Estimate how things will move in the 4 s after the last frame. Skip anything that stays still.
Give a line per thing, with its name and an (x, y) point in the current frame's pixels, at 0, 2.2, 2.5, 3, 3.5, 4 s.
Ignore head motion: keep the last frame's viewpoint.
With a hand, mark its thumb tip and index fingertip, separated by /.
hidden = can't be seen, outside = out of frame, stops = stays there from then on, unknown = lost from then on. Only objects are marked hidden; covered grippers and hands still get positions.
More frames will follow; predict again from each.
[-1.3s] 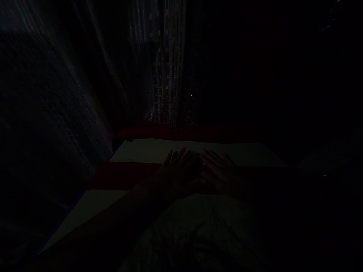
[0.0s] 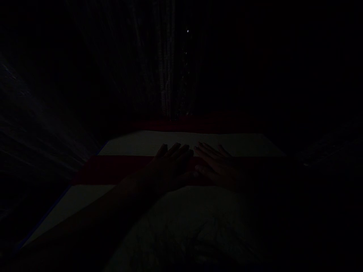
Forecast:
left hand: (199, 175)/(193, 152) (200, 181)/(197, 154) (198, 173)/(196, 156) (189, 157)/(186, 156) (187, 157)/(191, 153) (192, 170)/(193, 154)
right hand: (197, 166)/(194, 148) (242, 156)/(237, 142) (196, 160)/(189, 144) (208, 154)/(207, 155) (207, 151)/(213, 157) (197, 172)/(193, 153)

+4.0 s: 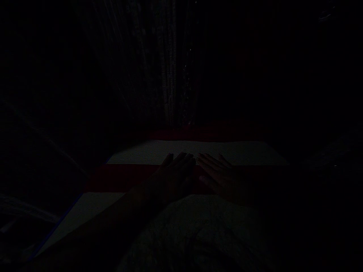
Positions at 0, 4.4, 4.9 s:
left hand: (194, 179)/(196, 162) (206, 156)/(202, 151) (191, 160)/(191, 155)

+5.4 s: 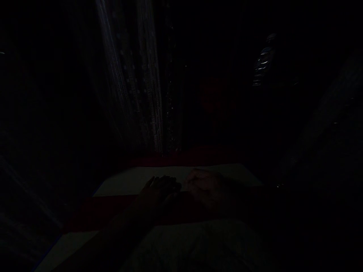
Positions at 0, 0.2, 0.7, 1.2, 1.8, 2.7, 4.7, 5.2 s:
left hand: (176, 196)/(180, 187) (178, 201)/(183, 187) (179, 209)/(184, 189) (165, 188)/(168, 180) (159, 182)/(154, 186) (178, 213)/(183, 185) unknown
right hand: (191, 179)/(187, 184) (197, 186)/(187, 179) (188, 205)/(185, 187) (189, 205)/(186, 186) (189, 205)/(186, 187) (185, 210)/(182, 187) (206, 176)/(218, 187) (206, 175)/(215, 185)

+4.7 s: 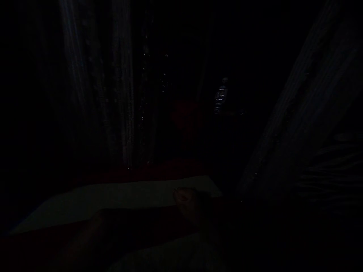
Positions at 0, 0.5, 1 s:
right hand: (174, 192)/(185, 202) (175, 190)/(183, 200) (149, 231)/(151, 200)

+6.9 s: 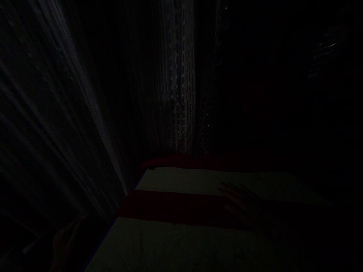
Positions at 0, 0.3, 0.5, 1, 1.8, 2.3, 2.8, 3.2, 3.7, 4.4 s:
right hand: (227, 209)/(218, 192) (226, 210)/(217, 192) (226, 214)/(217, 193) (212, 204)/(207, 184) (248, 195)/(238, 179) (249, 199)/(239, 185) (249, 198)/(240, 185) (235, 208)/(228, 187) (229, 213)/(223, 189) (229, 214)/(222, 193)

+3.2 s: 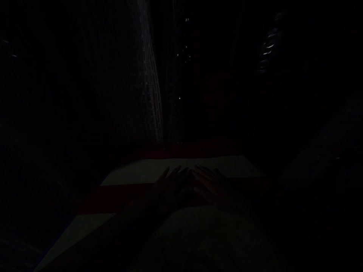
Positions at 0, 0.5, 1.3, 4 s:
left hand: (192, 189)/(195, 175) (184, 195)/(185, 176) (187, 204)/(186, 180) unknown
right hand: (195, 190)/(192, 174) (190, 196)/(188, 176) stops

